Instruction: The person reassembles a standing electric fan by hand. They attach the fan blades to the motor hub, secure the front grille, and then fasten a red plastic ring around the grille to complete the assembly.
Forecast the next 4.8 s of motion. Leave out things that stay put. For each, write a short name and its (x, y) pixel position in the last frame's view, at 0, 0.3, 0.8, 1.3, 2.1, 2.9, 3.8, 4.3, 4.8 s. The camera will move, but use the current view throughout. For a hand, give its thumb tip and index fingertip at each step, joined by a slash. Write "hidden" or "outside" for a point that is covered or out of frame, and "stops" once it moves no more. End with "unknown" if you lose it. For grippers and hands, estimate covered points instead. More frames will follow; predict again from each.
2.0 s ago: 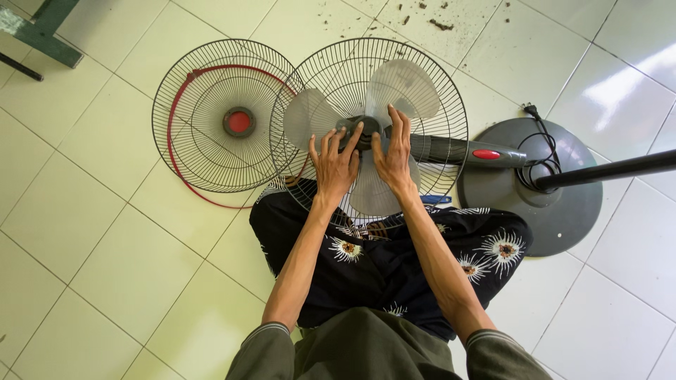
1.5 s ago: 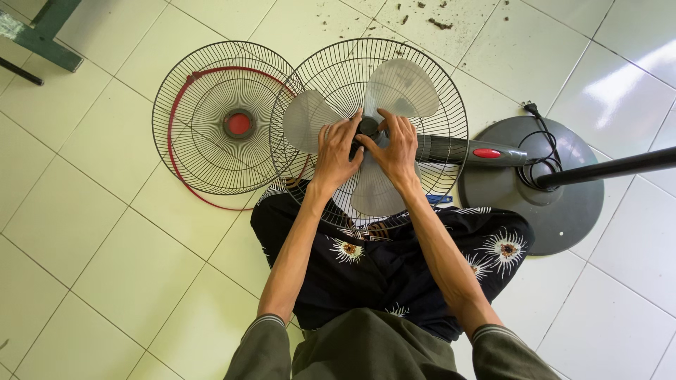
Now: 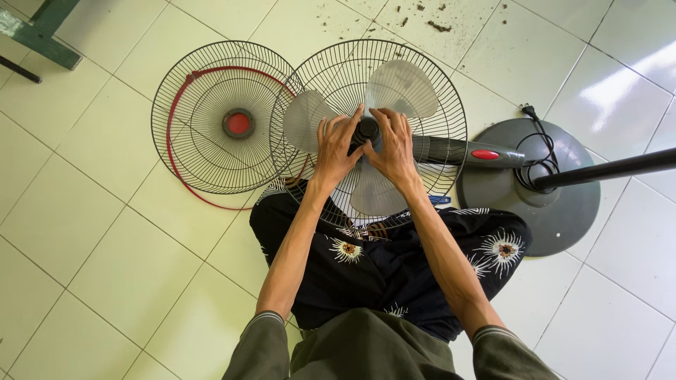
left hand: (367, 150)/(361, 106) (366, 150)/(365, 109) (367, 151)/(363, 107) (370, 151)/(360, 107) (367, 150)/(355, 122) (365, 147)/(356, 122) (366, 146)/(355, 119) (365, 151)/(355, 108) (365, 147)/(358, 113)
right hand: (370, 142)/(373, 108) (363, 141)/(376, 110) (364, 141)/(370, 108) (362, 138)/(377, 107) (358, 135)/(379, 105) (359, 137)/(376, 104) (366, 140)/(376, 105) (364, 143)/(375, 136) (366, 143)/(377, 133)

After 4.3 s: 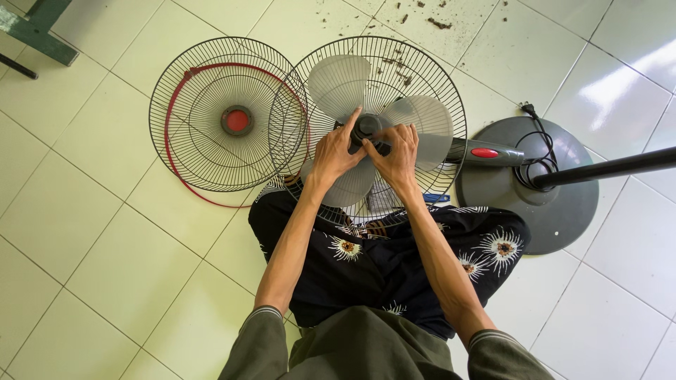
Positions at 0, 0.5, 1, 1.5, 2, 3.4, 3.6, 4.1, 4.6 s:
left hand: (366, 150)/(357, 107) (367, 147)/(360, 112) (369, 142)/(353, 112) (365, 132)/(355, 105) (369, 137)/(356, 114) (375, 146)/(350, 106) stops
right hand: (365, 142)/(376, 135) (367, 142)/(378, 133) (369, 142)/(379, 134) (370, 146)/(383, 121) (373, 148)/(384, 129) (373, 148)/(387, 126) (373, 148)/(382, 128) (372, 150)/(395, 112) (376, 153)/(393, 111)

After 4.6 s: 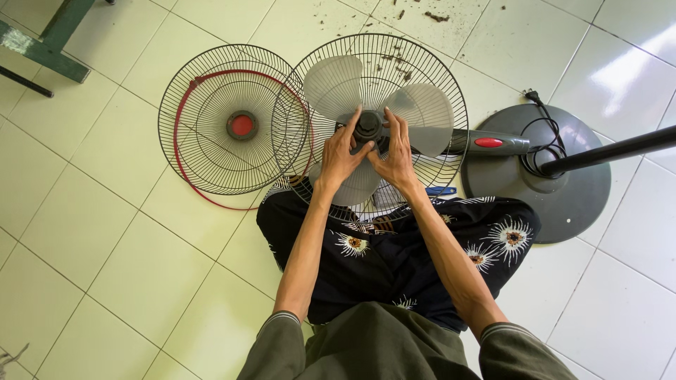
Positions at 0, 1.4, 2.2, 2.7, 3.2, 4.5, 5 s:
left hand: (373, 147)/(357, 110) (375, 146)/(356, 115) (388, 156)/(352, 119) (369, 149)/(351, 108) (362, 151)/(355, 114) (345, 131)/(343, 101) (351, 134)/(332, 112)
right hand: (374, 151)/(388, 108) (363, 132)/(368, 116) (360, 131)/(371, 111) (356, 133)/(380, 120) (361, 133)/(376, 117) (350, 186)/(365, 182) (383, 142)/(392, 111)

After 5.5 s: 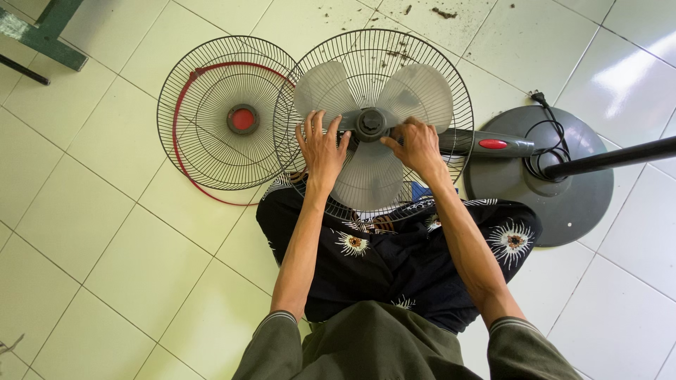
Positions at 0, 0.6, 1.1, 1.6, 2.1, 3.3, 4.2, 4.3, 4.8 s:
translucent fan blades with black hub: (371, 123) (369, 121) (368, 128) (371, 124) (368, 122) (381, 140) stops
front wire grille with red badge: (243, 118) (243, 118) (243, 118) (243, 118) (243, 118) (243, 118) (227, 122) (212, 123) (180, 110)
left hand: (349, 136)/(337, 120) (342, 119)/(340, 117) (351, 109)/(345, 111) (352, 122)/(347, 125) (356, 171)/(352, 165) (213, 177)/(178, 165) (203, 178)/(189, 161) (195, 174)/(172, 162) (183, 172)/(167, 167)
right hand: (384, 145)/(396, 138) (395, 125)/(394, 111) (357, 105)/(359, 94) (362, 141)/(368, 110) (373, 155)/(378, 116) (227, 182)/(210, 144) (245, 185)/(238, 183) (239, 182)/(228, 178) (242, 157)/(235, 153)

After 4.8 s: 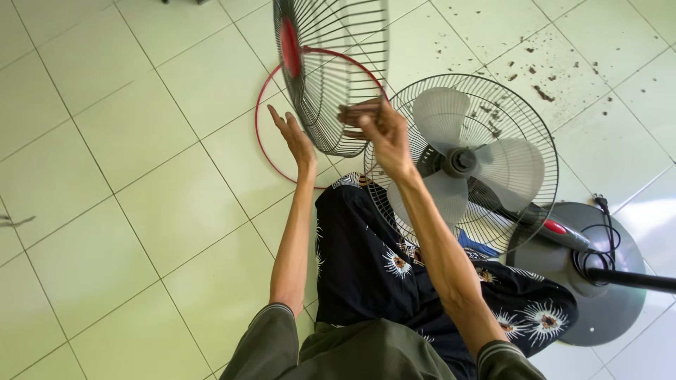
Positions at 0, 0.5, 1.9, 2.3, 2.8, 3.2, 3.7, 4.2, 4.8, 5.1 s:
front wire grille with red badge: (322, 58) (436, 72) (468, 157) stops
fan head with rear grille and grey neck: (459, 167) (459, 167) (459, 167) (459, 167) (459, 167) (459, 167) (459, 167) (452, 181) stops
left hand: (287, 113)/(268, 105) (325, 107)/(324, 102) (392, 157)/(360, 143) (406, 116)/(385, 102) (421, 140)/(399, 104) (449, 156)/(448, 132) (447, 179)/(466, 133) (456, 196)/(475, 146) (432, 167)/(416, 134) (409, 144)/(382, 121)
right hand: (362, 117)/(356, 112) (527, 185)/(529, 171) (539, 216)/(552, 215) (535, 209)/(560, 210) (534, 178)/(563, 164) (465, 171)/(503, 154) (446, 169)/(495, 148) (453, 184)/(488, 140) (453, 185)/(493, 136) (448, 173)/(493, 148)

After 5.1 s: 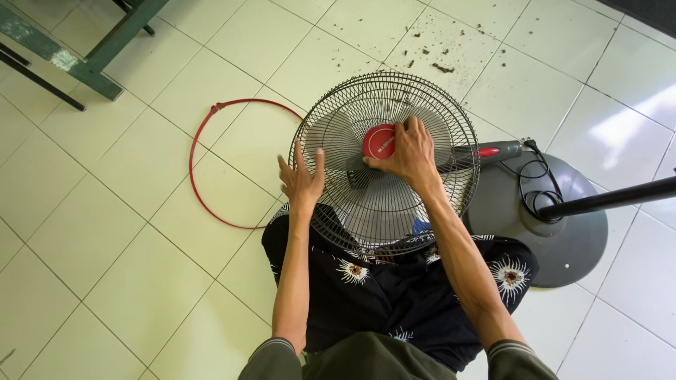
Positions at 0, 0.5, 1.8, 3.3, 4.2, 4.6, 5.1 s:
left hand: (322, 151)/(294, 139) (295, 126)/(296, 125) (311, 131)/(293, 122) (320, 141)/(295, 124) (312, 139)/(293, 130) (315, 139)/(294, 130) (318, 141)/(293, 128)
right hand: (366, 165)/(398, 129) (382, 173)/(389, 121) (452, 137)/(475, 137) (456, 137)/(474, 128) (454, 136)/(471, 130) (456, 140)/(473, 134) (457, 137)/(475, 138)

